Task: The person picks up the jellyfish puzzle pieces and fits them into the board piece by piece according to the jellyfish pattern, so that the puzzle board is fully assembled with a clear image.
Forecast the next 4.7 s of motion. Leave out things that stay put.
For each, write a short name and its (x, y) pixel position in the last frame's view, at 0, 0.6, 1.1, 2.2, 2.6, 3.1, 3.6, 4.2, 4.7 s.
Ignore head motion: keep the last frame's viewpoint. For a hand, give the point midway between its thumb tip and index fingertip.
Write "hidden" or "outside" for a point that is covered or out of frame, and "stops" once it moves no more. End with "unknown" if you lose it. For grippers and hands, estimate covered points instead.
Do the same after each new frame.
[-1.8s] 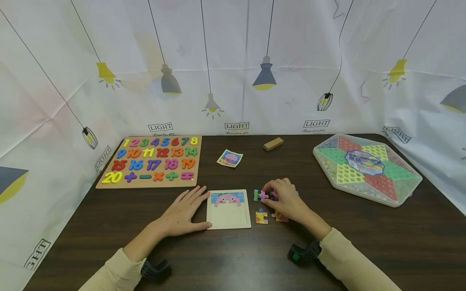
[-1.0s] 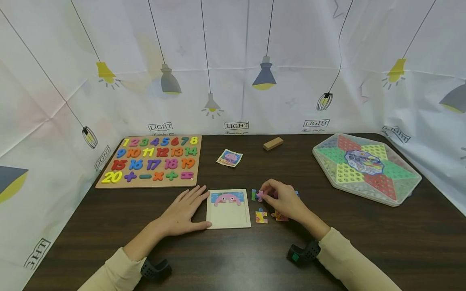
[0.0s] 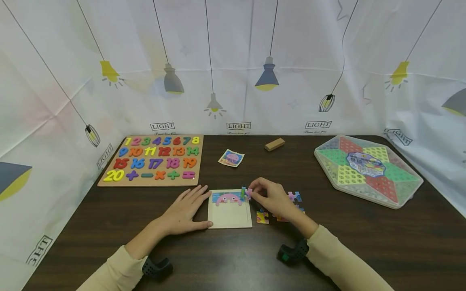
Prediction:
green and pink puzzle piece: (246, 194) (229, 200) (220, 205) stops
right hand: (257, 190) (241, 195) (232, 199) (227, 205) (227, 205) (228, 204) (232, 201) (249, 195) (267, 192)

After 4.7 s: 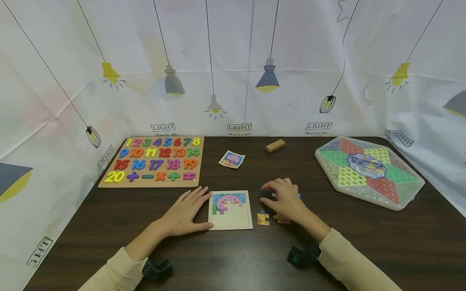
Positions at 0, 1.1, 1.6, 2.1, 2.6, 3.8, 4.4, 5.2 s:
pink jellyfish puzzle piece: (275, 196) (278, 198) (278, 197) (277, 197) (271, 197) (238, 202) (231, 206) (229, 208)
right hand: (268, 193) (281, 196) (281, 196) (280, 196) (275, 196) (243, 202) (236, 204) (235, 206)

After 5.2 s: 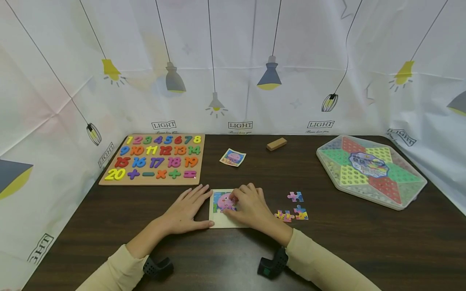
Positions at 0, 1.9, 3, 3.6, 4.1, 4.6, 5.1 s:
right hand: (236, 204) (249, 200) (287, 189) (300, 193) (302, 195) stops

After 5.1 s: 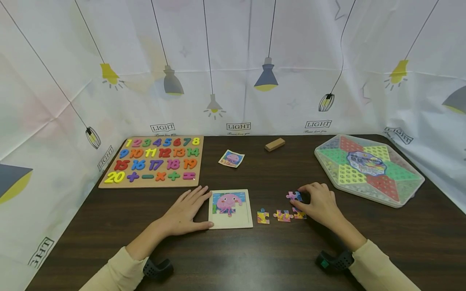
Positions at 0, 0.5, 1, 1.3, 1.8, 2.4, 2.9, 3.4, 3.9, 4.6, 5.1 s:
blue and pink puzzle piece: (294, 196) (293, 196) (293, 196) (291, 196) (284, 195) (273, 194) (261, 196) (249, 200) (244, 202) (241, 206) (241, 206)
right hand: (301, 195) (301, 195) (300, 195) (298, 195) (291, 193) (281, 193) (269, 194) (258, 198) (252, 200) (249, 204) (249, 206)

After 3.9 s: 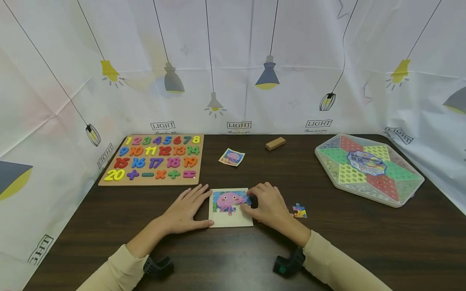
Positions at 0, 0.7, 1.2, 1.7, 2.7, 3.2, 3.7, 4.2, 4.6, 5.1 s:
right hand: (252, 199) (249, 203) (249, 204) (250, 203) (263, 203) (270, 206) (270, 212) stops

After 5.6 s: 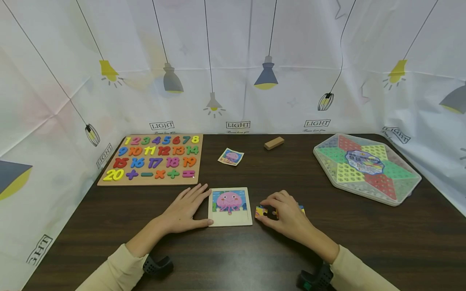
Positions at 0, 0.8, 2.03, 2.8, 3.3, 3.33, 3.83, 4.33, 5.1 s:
yellow corner puzzle piece: (261, 213) (245, 214) (219, 216) stops
right hand: (266, 210) (250, 212) (226, 213) stops

